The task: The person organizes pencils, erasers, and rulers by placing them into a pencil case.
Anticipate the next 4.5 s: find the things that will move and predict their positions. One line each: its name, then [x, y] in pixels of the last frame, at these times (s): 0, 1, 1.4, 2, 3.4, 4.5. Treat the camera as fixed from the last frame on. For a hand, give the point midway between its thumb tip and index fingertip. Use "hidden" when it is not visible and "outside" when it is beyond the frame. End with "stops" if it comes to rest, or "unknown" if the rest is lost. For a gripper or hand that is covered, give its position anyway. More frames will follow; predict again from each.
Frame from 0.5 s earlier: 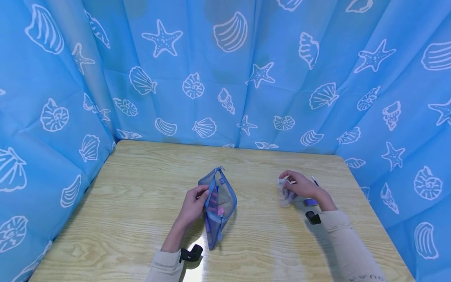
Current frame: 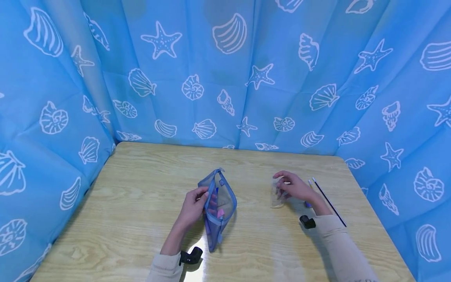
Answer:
clear plastic ruler: [277, 193] [261, 197] [252, 196] [235, 181] hidden hidden
right hand: [277, 179] [259, 184] [251, 180] [239, 173] [240, 187] [291, 197]

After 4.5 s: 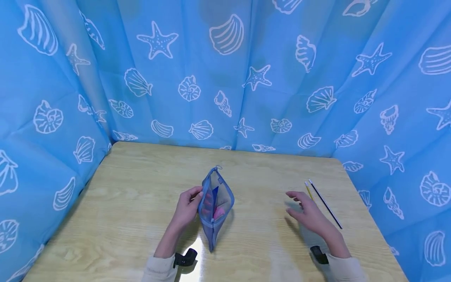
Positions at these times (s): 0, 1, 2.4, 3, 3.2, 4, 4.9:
purple eraser: hidden [307, 207] [297, 203] [284, 197] [280, 195] [269, 198] [257, 200]
right hand: [288, 198] [308, 208] [296, 202] [284, 195] [280, 195] [269, 198] [257, 200]

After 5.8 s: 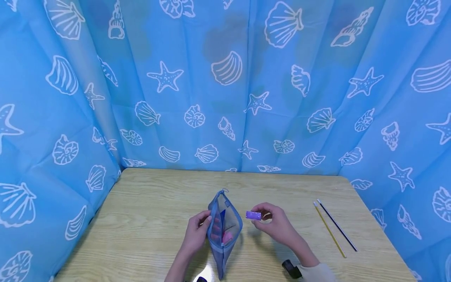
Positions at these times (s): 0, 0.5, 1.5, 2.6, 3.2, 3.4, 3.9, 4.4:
purple eraser: [254, 215] [249, 214] [238, 213] [229, 212] [221, 218] stops
right hand: [253, 214] [248, 212] [237, 214] [229, 215] [243, 210] [253, 210] [279, 214] [290, 216]

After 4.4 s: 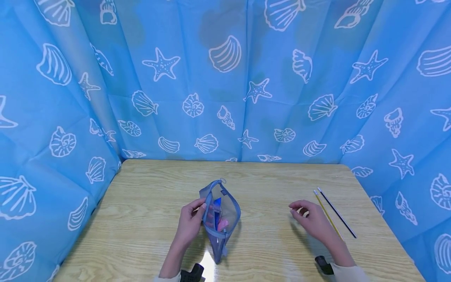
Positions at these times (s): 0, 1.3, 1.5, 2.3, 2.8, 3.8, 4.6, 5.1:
dark blue pencil: [337, 213] [334, 210] [335, 210] [334, 213] [326, 209] [284, 199] [249, 196] [236, 203]
right hand: [291, 206] [333, 203] [334, 205] [332, 207] [324, 201] [285, 190] [252, 186] [240, 195]

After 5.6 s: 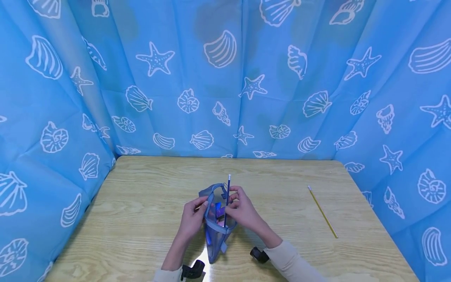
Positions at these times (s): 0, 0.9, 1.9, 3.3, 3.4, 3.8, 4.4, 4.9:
yellow pencil: [322, 211] [322, 211] [322, 211] [322, 211] [322, 211] [321, 210] [317, 207] [314, 206]
right hand: [230, 196] [227, 199] [227, 195] [290, 193] [298, 193] [317, 200] [314, 201] [314, 202]

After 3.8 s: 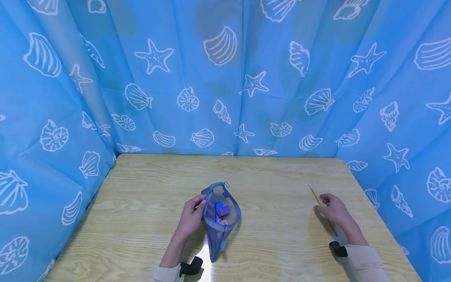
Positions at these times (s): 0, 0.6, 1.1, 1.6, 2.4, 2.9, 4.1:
yellow pencil: [322, 209] [318, 207] [315, 206] [310, 198] [288, 195] [272, 194] [253, 189]
right hand: [318, 199] [315, 200] [315, 201] [310, 195] [289, 182] [274, 181] [259, 179]

